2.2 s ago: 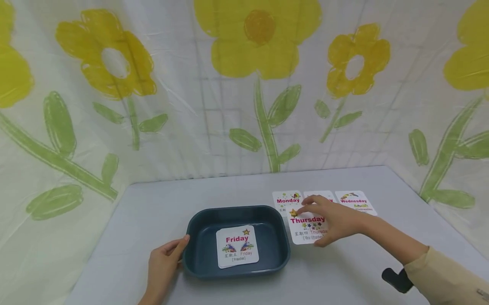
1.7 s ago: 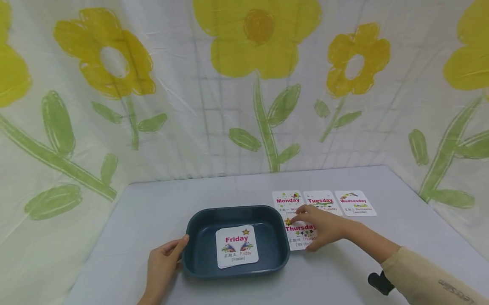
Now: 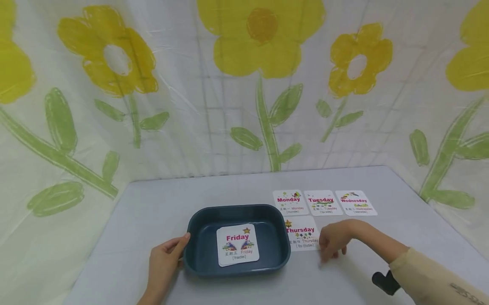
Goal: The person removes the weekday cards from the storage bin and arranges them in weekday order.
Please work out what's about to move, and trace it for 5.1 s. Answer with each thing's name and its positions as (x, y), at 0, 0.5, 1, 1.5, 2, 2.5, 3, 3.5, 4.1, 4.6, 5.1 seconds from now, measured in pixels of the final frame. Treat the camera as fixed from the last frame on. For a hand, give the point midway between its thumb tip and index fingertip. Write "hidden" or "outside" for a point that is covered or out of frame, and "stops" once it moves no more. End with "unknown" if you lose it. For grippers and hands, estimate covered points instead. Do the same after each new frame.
Friday card: (238, 245) (238, 245) (238, 245) (238, 245) (238, 245) (238, 245) (238, 244) (238, 245) (237, 245) (237, 241) (255, 231)
right hand: (322, 260) (323, 258) (303, 247) (273, 236) (243, 237) (234, 243) (229, 252) (230, 252) (228, 251) (229, 247) (248, 237)

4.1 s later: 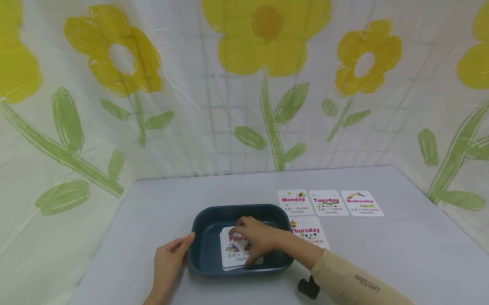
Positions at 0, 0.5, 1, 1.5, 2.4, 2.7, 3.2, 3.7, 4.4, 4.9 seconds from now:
Friday card: (241, 245) (242, 241) (260, 231) (288, 225) (341, 229) (343, 231) stops
right hand: (233, 251) (233, 247) (253, 237) (281, 234) (333, 237) (336, 237) (335, 240) (336, 241) (349, 256) (333, 252)

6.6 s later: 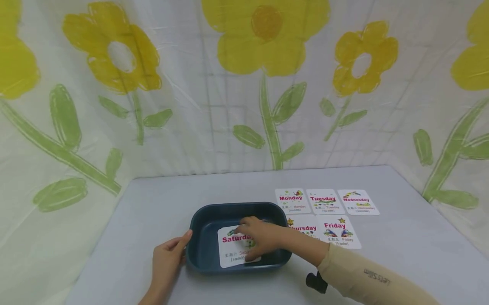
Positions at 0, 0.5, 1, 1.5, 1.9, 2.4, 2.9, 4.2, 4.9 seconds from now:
Saturday card: (239, 246) (239, 245) (241, 246) (239, 245) (238, 244) (242, 236) (276, 226) (367, 232) (373, 230)
right hand: (235, 248) (233, 248) (238, 251) (239, 250) (239, 249) (243, 242) (279, 232) (367, 240) (372, 237)

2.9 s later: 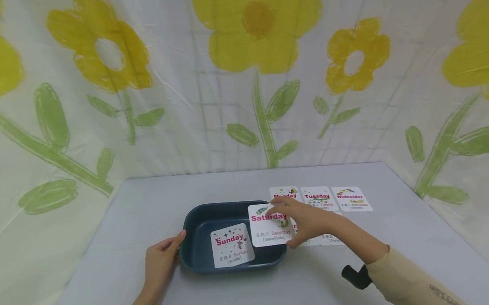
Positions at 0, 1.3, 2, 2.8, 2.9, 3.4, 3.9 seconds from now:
Saturday card: (270, 225) (361, 229) (367, 227) stops
right hand: (274, 231) (361, 237) (365, 234) (373, 243) (375, 245) (371, 253) (350, 253)

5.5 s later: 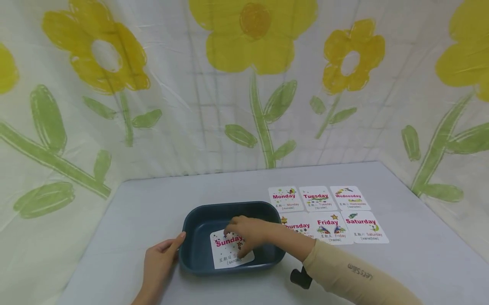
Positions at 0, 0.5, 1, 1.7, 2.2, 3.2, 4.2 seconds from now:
Sunday card: (231, 247) (232, 248) (233, 249) (224, 250) (222, 249) (240, 226) (313, 240)
right hand: (227, 248) (226, 250) (228, 253) (228, 257) (225, 256) (243, 235) (319, 249)

